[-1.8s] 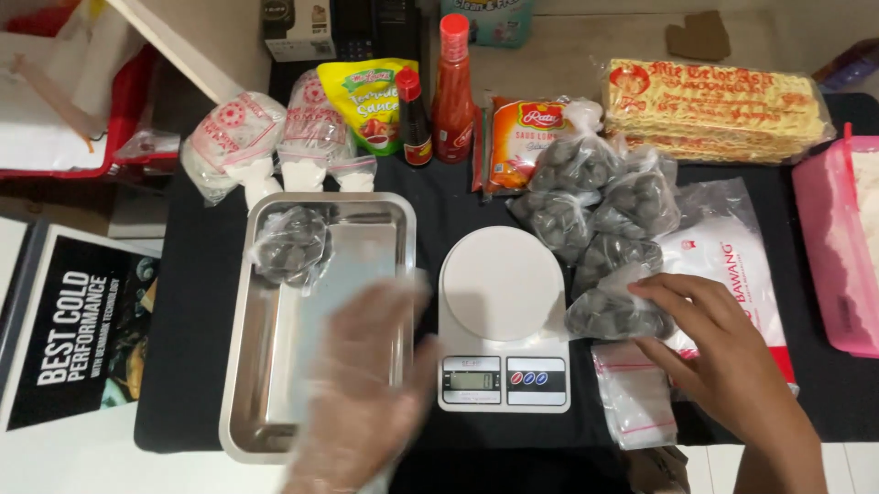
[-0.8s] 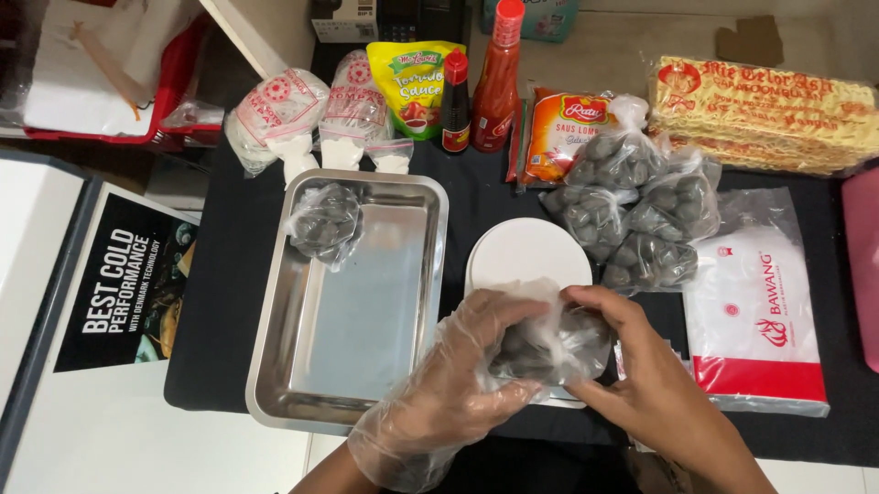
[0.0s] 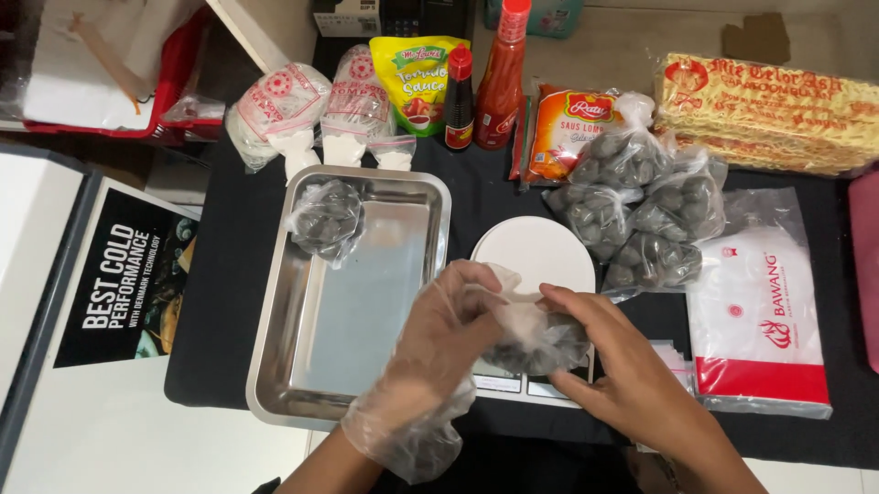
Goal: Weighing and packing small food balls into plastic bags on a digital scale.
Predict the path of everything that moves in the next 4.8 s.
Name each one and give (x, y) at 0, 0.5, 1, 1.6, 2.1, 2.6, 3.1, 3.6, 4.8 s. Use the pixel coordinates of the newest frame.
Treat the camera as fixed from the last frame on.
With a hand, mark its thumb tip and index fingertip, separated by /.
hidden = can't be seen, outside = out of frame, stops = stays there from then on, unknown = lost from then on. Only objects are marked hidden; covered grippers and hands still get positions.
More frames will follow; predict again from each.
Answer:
tied plastic bag of dark food balls: (536, 339) (547, 344) (475, 324) (364, 206) (364, 210) (370, 207) (374, 213) (363, 218) (363, 218)
tied plastic bag of dark food balls: (683, 204) (683, 204) (683, 204) (683, 204) (683, 204) (683, 204) (685, 213) (730, 214) (526, 361)
left hand: (512, 321)/(504, 294) (508, 364)/(526, 293) (485, 354)/(472, 303) (387, 222)/(347, 201) (388, 218)/(333, 191) (400, 221)/(334, 173) (400, 242)/(346, 179) (368, 247)/(339, 224) (543, 394)/(521, 328)
right hand: (552, 373)/(543, 289) (552, 378)/(547, 286) (546, 384)/(585, 267) (662, 315)/(681, 269) (703, 296)/(716, 262) (723, 238)/(730, 215) (665, 235)/(698, 185) (705, 235)/(762, 194) (543, 391)/(543, 335)

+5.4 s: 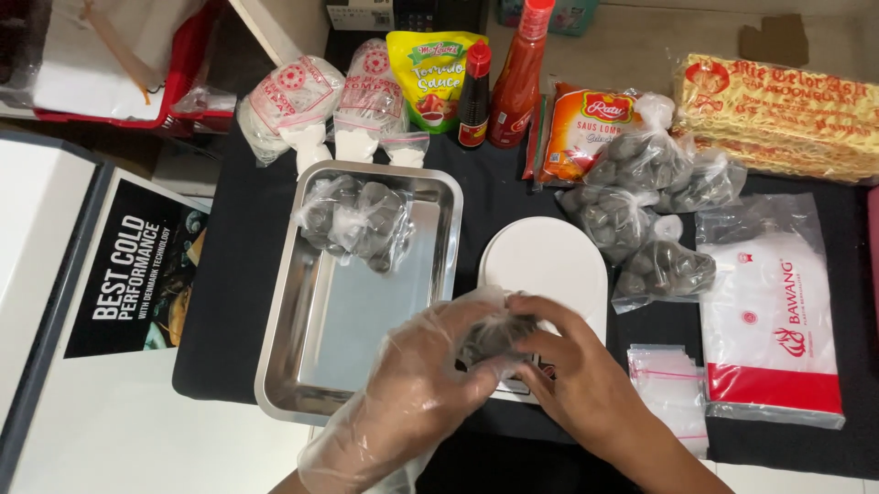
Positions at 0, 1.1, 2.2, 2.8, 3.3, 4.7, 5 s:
tied plastic bag of dark food balls: (494, 342) (421, 221) (419, 229) stops
tied plastic bag of dark food balls: (663, 269) (663, 269) (659, 268) (655, 318) (588, 424) (558, 398) (581, 384)
left hand: (510, 358)/(509, 310) (431, 236)/(396, 203) (445, 287)/(431, 242) (505, 333)/(520, 307) (535, 359)/(566, 353) (529, 357)/(535, 352) (556, 422)/(559, 342)
right hand: (513, 366)/(521, 346) (473, 388)/(455, 366) (648, 301)/(670, 230) (649, 370)/(672, 313) (598, 466)/(605, 399) (573, 449)/(555, 425) (595, 431)/(559, 403)

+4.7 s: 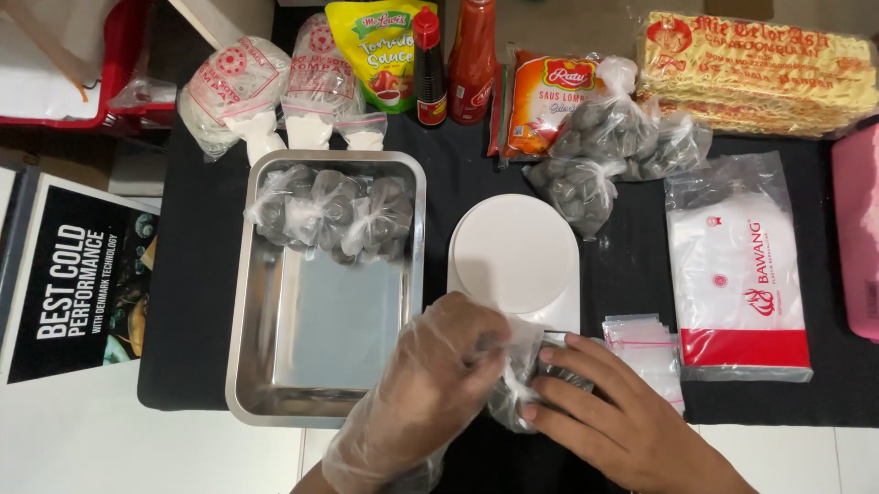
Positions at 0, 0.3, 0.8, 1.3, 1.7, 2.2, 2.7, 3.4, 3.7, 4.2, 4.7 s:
tied plastic bag of dark food balls: (529, 384) (552, 367) (515, 364) (283, 294) (293, 285) (296, 286) (288, 289) stops
tied plastic bag of dark food balls: (608, 126) (608, 126) (608, 126) (608, 126) (608, 126) (608, 126) (609, 125) (629, 138) (566, 306) (558, 387) (542, 380)
left hand: (498, 343)/(503, 338) (527, 408)/(529, 325) (512, 387)/(497, 349) (290, 307)/(271, 325) (297, 298)/(263, 297) (312, 296)/(248, 267) (285, 307)/(185, 267) (284, 317)/(219, 291) (432, 342)/(406, 287) (506, 369)/(530, 339) (508, 382)/(524, 329)
right hand: (548, 432)/(528, 411) (570, 412)/(532, 387) (559, 419)/(542, 411) (635, 330)/(638, 301) (641, 313)/(638, 292) (654, 249)/(650, 232) (596, 160)/(633, 70) (613, 178)/(639, 120) (576, 349)/(575, 288) (574, 429)/(587, 357) (550, 424)/(544, 355)

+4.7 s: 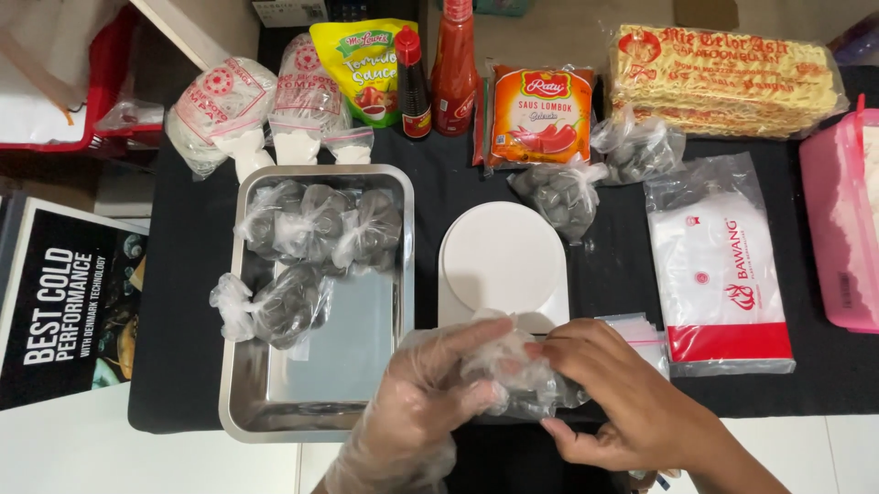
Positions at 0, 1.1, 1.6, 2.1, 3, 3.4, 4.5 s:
tied plastic bag of dark food balls: (529, 380) (542, 447) (510, 441) (517, 422) (404, 372) (328, 303) (339, 303)
left hand: (495, 383)/(508, 331) (474, 418)/(516, 399) (492, 410)/(476, 428) (523, 469)/(522, 376) (407, 376)/(414, 394) (342, 311)/(310, 317) (342, 314)/(310, 288)
right hand: (540, 425)/(531, 356) (566, 454)/(544, 398) (540, 452)/(496, 418) (545, 448)/(513, 405) (522, 421)/(504, 405) (554, 389)/(533, 384) (668, 217)/(675, 173)

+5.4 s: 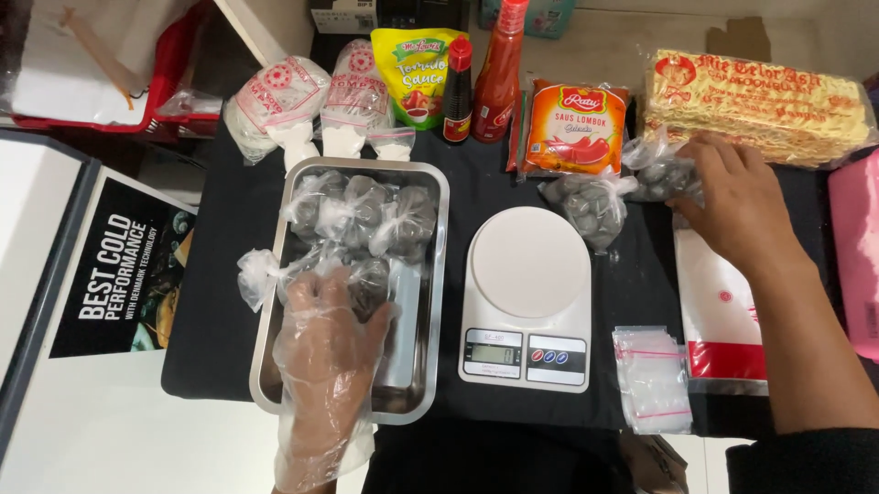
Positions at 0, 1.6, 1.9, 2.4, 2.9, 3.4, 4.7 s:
tied plastic bag of dark food balls: (665, 170) (552, 428) (541, 405) (506, 402) (438, 397) (283, 333) (317, 347)
left hand: (390, 311)/(341, 272) (522, 417)/(524, 404) (475, 382)/(474, 400) (475, 368)/(482, 366) (459, 435)/(452, 367) (306, 346)/(295, 343) (281, 342)/(278, 357)
right hand: (676, 203)/(684, 155) (592, 442)/(550, 420) (568, 425)/(535, 403) (529, 438)/(514, 389) (475, 436)/(468, 389) (399, 441)/(391, 422) (410, 426)/(395, 419)

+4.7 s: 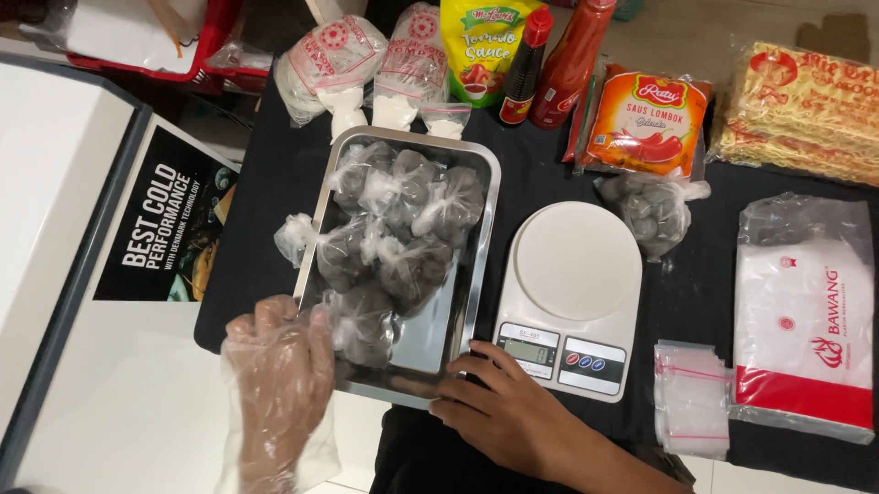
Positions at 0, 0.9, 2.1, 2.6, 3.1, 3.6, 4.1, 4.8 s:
tied plastic bag of dark food balls: (356, 322) (318, 345) (372, 318) (361, 331) stops
tied plastic bag of dark food balls: (650, 210) (650, 210) (650, 210) (650, 210) (650, 210) (655, 205) (700, 199) (590, 435)
left hand: (322, 314)/(317, 329) (434, 300)/(443, 256) (379, 328)/(338, 280) (373, 355)/(286, 295) (379, 345)/(295, 286) (390, 342)/(320, 296) (428, 348)/(380, 317) (576, 456)/(609, 394)
right hand: (444, 415)/(429, 407) (439, 408)/(431, 404) (630, 350)/(616, 333) (727, 317)/(715, 304) (732, 255)/(724, 239) (659, 224)/(699, 202) (723, 209)/(756, 205) (602, 411)/(607, 382)

